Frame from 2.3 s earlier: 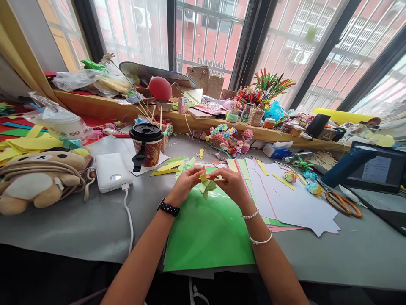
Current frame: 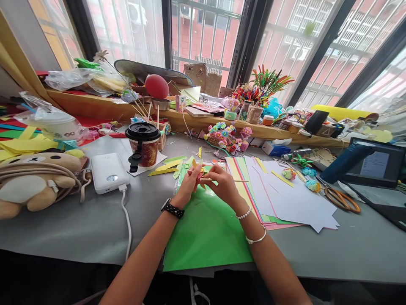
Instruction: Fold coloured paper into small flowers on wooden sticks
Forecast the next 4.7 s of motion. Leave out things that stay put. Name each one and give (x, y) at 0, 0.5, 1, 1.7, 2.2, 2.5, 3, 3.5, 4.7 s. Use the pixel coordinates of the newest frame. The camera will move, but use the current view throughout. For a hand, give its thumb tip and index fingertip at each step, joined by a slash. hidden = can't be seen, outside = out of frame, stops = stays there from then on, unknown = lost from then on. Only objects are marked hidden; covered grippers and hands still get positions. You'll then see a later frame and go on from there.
left hand: (202, 164)/(206, 166) (203, 167)/(204, 168) (204, 166)/(204, 167) (204, 166)/(205, 167) (204, 166)/(206, 166) (201, 165)/(204, 163) (210, 181)/(208, 163) (208, 178)/(203, 164) (209, 177)/(204, 166)
right hand: (202, 180)/(201, 180) (203, 179)/(202, 180) (204, 177)/(202, 179) (205, 176)/(202, 177) (205, 177)/(202, 177) (207, 175)/(204, 175) (211, 175)/(208, 174) (221, 168)/(213, 160) (209, 176)/(210, 174)

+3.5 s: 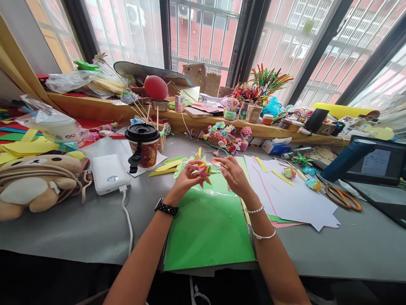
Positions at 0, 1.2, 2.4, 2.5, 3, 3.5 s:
pink, yellow and green folded paper flower: (200, 170) (205, 174) (209, 172) (209, 172) (208, 175) (208, 179)
thin wooden stick: (229, 172) (234, 179) (241, 178) (240, 179) (239, 178) (237, 182)
left hand: (207, 177)/(203, 164) (209, 177)/(204, 166) (207, 175)/(201, 163) (206, 174)/(205, 171) (206, 175)/(206, 174) (205, 176)/(206, 176)
right hand: (221, 167)/(213, 160) (209, 176)/(209, 174) (211, 175)/(211, 175) (210, 175)/(210, 176) stops

